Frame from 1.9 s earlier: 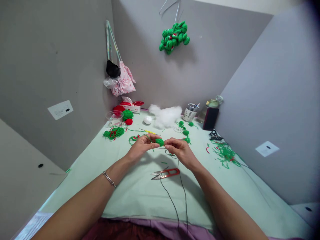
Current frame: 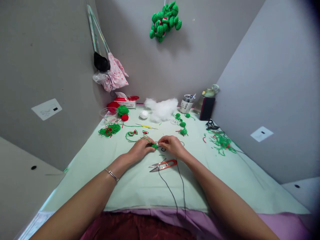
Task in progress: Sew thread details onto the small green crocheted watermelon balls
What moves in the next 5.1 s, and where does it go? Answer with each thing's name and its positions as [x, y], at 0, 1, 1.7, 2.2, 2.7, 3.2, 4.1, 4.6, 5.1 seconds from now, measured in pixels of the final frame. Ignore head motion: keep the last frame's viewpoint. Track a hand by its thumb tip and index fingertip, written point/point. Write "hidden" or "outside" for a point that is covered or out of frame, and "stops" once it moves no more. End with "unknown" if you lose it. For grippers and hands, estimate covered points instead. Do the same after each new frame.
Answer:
small green crocheted ball: [155, 146] [155, 145] [154, 140] [153, 139] [154, 139] [153, 139] [153, 138] [151, 135] [155, 140]
needle with dark thread: [162, 149] [168, 130] [170, 140] [183, 128] [171, 141] [177, 131] [158, 147] [178, 139] [165, 150]
left hand: [155, 149]/[157, 145] [159, 148]/[157, 144] [153, 139]/[159, 137] [152, 136]/[157, 136] [152, 135]/[157, 137] [152, 136]/[156, 137] [155, 137]/[155, 135] [151, 133]/[154, 131] [156, 139]/[159, 137]
right hand: [160, 144]/[158, 145] [174, 124]/[174, 125] [176, 125]/[173, 126] [192, 122]/[189, 125] [178, 124]/[172, 125] [179, 125]/[178, 130] [155, 143]/[157, 148] [187, 120]/[183, 125] [161, 133]/[157, 138]

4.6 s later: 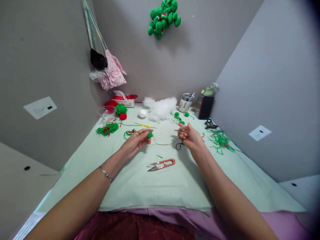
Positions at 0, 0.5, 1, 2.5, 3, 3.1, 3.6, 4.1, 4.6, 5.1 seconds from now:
small green crocheted ball: [150, 135] [154, 139] [153, 140] [149, 132] [151, 134] [151, 134] [152, 136] [153, 140] [147, 134] [151, 137]
needle with dark thread: [177, 138] [164, 150] [164, 150] [157, 146] [158, 147] [158, 147] [159, 148] [160, 150] [200, 127] [156, 143]
left hand: [150, 132]/[153, 131] [154, 138]/[157, 137] [155, 138]/[154, 139] [152, 135]/[148, 130] [153, 137]/[149, 132] [153, 137]/[150, 133] [154, 138]/[151, 135] [154, 143]/[155, 139] [147, 138]/[149, 133] [151, 141]/[153, 135]
right hand: [186, 120]/[182, 125] [160, 133]/[156, 138] [161, 134]/[159, 139] [157, 138]/[157, 141] [156, 139]/[155, 141] [155, 139]/[155, 141] [155, 139]/[155, 142] [158, 138]/[156, 140] [239, 111]/[249, 105] [157, 138]/[156, 139]

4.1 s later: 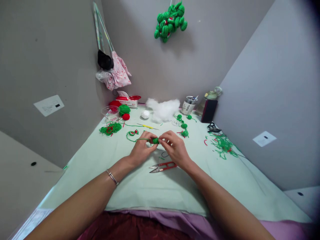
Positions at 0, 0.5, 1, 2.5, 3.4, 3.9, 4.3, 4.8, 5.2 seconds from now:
small green crocheted ball: [155, 141] [150, 135] [154, 138] [146, 129] [144, 126] [152, 133] [156, 136] [158, 141] [158, 137]
needle with dark thread: [162, 151] [203, 129] [159, 144] [168, 144] [184, 149] [191, 147] [185, 146] [169, 152] [169, 149]
orange thread snips: [165, 167] [165, 167] [165, 167] [165, 167] [160, 164] [167, 128] stops
left hand: [156, 144]/[158, 140] [150, 139]/[152, 134] [154, 141]/[155, 136] [149, 132]/[146, 127] [146, 129]/[142, 124] [152, 137]/[152, 129] [156, 141]/[157, 132] [156, 145]/[161, 140] [158, 138]/[159, 133]
right hand: [161, 139]/[159, 141] [244, 115]/[254, 109] [160, 139]/[159, 140] [174, 142]/[174, 144] [160, 163]/[161, 161] [213, 119]/[207, 115] [157, 144]/[156, 149] [165, 144]/[164, 148] [173, 139]/[168, 131]

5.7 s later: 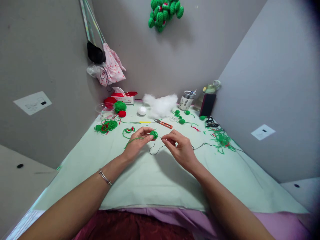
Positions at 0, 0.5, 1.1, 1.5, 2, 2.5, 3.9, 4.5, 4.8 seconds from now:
needle with dark thread: [162, 147] [161, 147] [160, 148] [159, 148] [159, 148] [160, 148] hidden [181, 129] [198, 130]
left hand: [154, 135]/[154, 131] [155, 137]/[154, 132] [155, 137]/[154, 134] [155, 137]/[153, 133] [156, 137]/[153, 134] [155, 137]/[153, 134] [155, 139]/[157, 136] stops

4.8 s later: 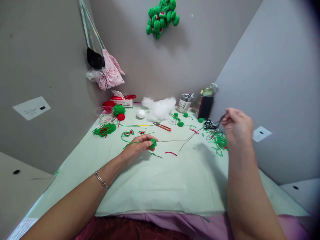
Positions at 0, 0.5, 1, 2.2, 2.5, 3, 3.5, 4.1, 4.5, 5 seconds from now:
small green crocheted ball: [153, 143] [149, 139] [147, 137] [140, 129] [142, 131] [139, 129] [147, 134] [152, 138] stops
needle with dark thread: [196, 133] [175, 139] [179, 139] [188, 115] [182, 137] [180, 137] [176, 137] [162, 150] stops
left hand: [153, 142]/[157, 141] [149, 136]/[153, 135] [147, 135]/[151, 132] [138, 128]/[143, 126] [139, 129]/[144, 127] [136, 127]/[141, 124] [144, 134]/[149, 128] [150, 138]/[152, 130] stops
right hand: [227, 108]/[225, 112] [174, 151]/[176, 149] [154, 149]/[158, 148] [200, 102]/[200, 104] [194, 137]/[197, 142] unknown

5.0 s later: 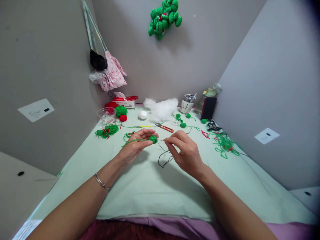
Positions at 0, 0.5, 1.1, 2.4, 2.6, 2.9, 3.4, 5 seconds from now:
small green crocheted ball: [153, 139] [154, 141] [155, 145] [143, 135] [145, 138] [148, 140] [146, 138] [128, 125]
needle with dark thread: [165, 153] [164, 154] [164, 156] [186, 148] [191, 147] [158, 150] [172, 146] hidden
left hand: [153, 142]/[154, 132] [155, 145]/[155, 134] [156, 151]/[155, 138] [150, 139]/[146, 131] [151, 140]/[147, 131] [154, 143]/[152, 134] [152, 142]/[149, 133] [131, 128]/[130, 123]
right hand: [169, 142]/[164, 143] [168, 143]/[164, 145] [162, 146]/[162, 149] unknown

